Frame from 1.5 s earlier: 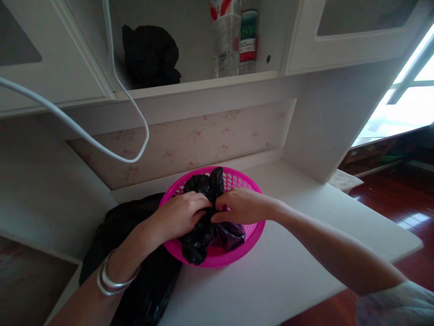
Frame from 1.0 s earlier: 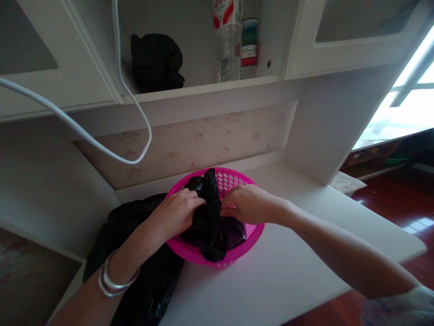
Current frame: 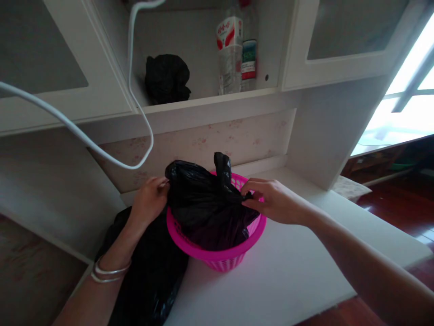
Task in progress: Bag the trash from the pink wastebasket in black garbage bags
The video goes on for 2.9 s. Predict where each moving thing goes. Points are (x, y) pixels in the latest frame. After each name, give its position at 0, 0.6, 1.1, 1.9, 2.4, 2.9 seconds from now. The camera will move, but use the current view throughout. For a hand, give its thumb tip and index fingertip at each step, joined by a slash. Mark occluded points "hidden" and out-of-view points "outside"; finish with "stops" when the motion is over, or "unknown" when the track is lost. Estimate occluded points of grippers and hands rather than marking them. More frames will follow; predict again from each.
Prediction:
small black garbage bag with bottle and wrappers: (210, 208) (217, 202) (234, 209) (214, 244) (217, 245) (215, 234)
left hand: (170, 183)/(174, 181) (162, 178)/(162, 175) (225, 208)/(229, 186) unknown
right hand: (243, 201)/(239, 199) (275, 187)/(279, 190) (261, 194)/(257, 186) (243, 248)/(229, 252) (258, 214)/(266, 224) (246, 195)/(247, 176)

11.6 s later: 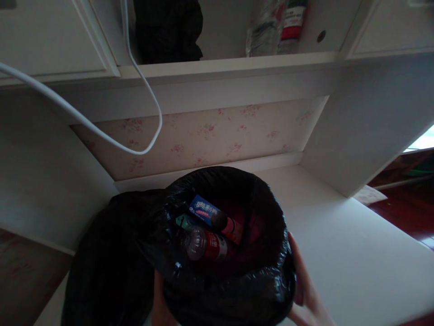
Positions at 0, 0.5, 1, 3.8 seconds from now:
small black garbage bag with bottle and wrappers: (222, 246) (214, 239) (212, 239) (223, 159)
right hand: (279, 289)/(287, 237) (281, 249)/(287, 211) (269, 213)/(267, 189) (253, 88)/(256, 81)

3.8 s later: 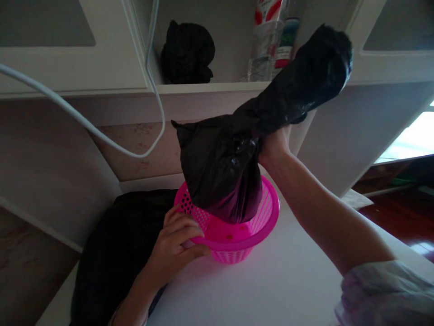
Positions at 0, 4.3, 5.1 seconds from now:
small black garbage bag with bottle and wrappers: (231, 158) (241, 264) (234, 272)
pink plastic wastebasket: (229, 225) (213, 186) (213, 186)
left hand: (212, 248)/(205, 239) (191, 237)/(237, 237) (254, 271)/(238, 237)
right hand: (256, 106)/(257, 99) (255, 219)/(237, 215) (248, 290)/(235, 229)

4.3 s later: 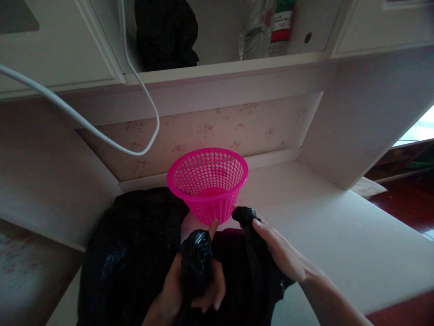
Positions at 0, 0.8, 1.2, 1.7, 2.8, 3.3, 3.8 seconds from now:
small black garbage bag with bottle and wrappers: (234, 272) (227, 279) (227, 283) (233, 279) (238, 289) (239, 263) (235, 266)
left hand: (179, 244)/(231, 241) (249, 278)/(234, 238) (224, 324)/(221, 257) outside (222, 269)/(225, 255) (221, 258)/(215, 242) (212, 247)/(217, 237)
right hand: (251, 220)/(233, 215) (241, 301)/(227, 233) (238, 300)/(235, 286) (251, 227)/(246, 233) (251, 232)/(249, 232) (235, 282)/(237, 289) (234, 262)/(244, 279)

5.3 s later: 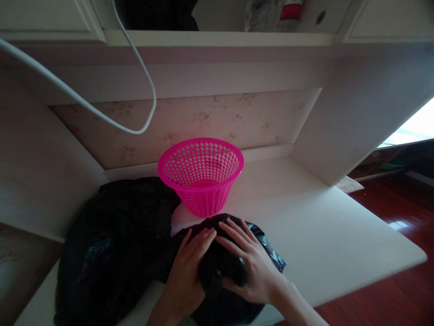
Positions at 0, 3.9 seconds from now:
small black garbage bag with bottle and wrappers: (225, 273) (289, 203)
large full black garbage bag: (114, 249) (168, 245)
right hand: (222, 286)/(213, 240) (212, 252)/(207, 255)

